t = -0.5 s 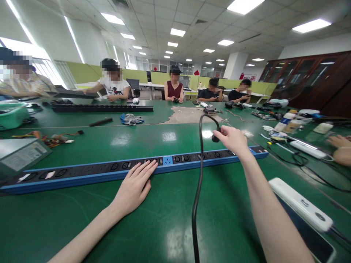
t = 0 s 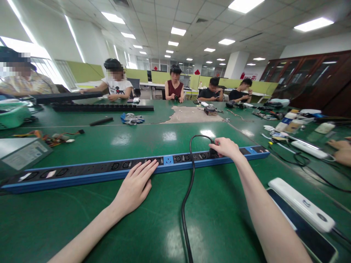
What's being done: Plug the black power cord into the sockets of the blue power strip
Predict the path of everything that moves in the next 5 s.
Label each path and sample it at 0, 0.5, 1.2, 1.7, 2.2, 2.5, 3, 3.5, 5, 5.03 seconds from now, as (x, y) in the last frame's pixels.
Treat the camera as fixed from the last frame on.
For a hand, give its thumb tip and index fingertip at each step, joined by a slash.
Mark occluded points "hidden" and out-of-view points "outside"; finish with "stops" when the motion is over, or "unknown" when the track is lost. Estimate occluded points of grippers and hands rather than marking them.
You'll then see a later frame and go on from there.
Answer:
black power cord: (191, 183) (191, 183) (192, 182) (191, 182) (192, 181) (192, 182) (196, 178) (208, 190) (208, 192) (208, 192)
right hand: (209, 145)/(216, 148) (210, 146)/(216, 150) (207, 148)/(212, 151) (206, 149)/(212, 153) (206, 149)/(212, 153) (207, 148)/(213, 153) (224, 138)/(227, 140) (243, 136)/(244, 138) (229, 152)/(229, 150) (230, 152)/(229, 150)

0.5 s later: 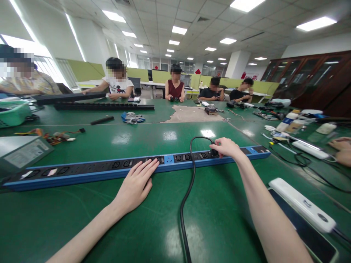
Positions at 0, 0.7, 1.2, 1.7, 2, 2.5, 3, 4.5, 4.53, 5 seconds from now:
black power cord: (191, 183) (192, 181) (192, 181) (193, 181) (192, 181) (196, 178) (208, 189) (208, 192) stops
right hand: (211, 146)/(217, 150) (208, 147)/(213, 151) (207, 149)/(213, 153) (207, 149)/(213, 153) (208, 148)/(214, 153) (225, 138)/(228, 140) (244, 136)/(245, 138) (230, 152)/(230, 150) stops

